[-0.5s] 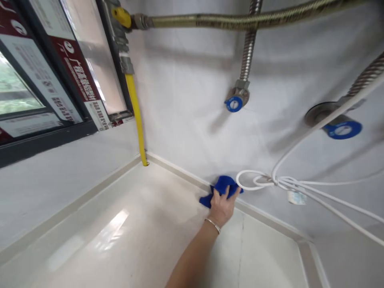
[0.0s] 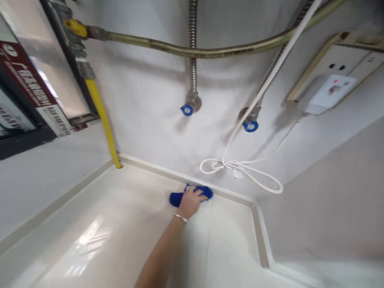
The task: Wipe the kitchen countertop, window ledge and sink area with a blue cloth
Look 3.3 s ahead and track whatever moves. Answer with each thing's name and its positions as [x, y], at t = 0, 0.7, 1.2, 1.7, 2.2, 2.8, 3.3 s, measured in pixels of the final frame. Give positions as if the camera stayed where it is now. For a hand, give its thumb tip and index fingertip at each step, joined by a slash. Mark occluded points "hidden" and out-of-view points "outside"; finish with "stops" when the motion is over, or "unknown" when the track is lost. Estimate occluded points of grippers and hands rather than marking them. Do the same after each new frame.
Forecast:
blue cloth: [190, 195] [162, 212] [238, 211] [236, 219] outside [253, 278] [232, 274]
left hand: [199, 198]/[207, 198] [180, 210]/[177, 196] [252, 215]/[254, 207] [248, 233]/[254, 231] outside outside/[275, 279] outside/[249, 268]

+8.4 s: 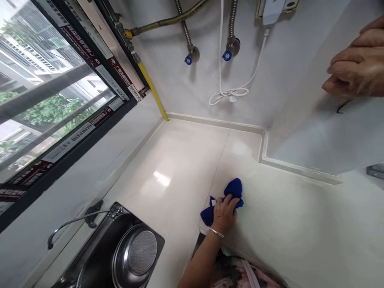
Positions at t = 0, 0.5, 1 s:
blue cloth: [223, 202] [158, 214] [167, 187]
left hand: [234, 212]/[237, 199] [166, 209]/[158, 204] [186, 190]/[176, 184]

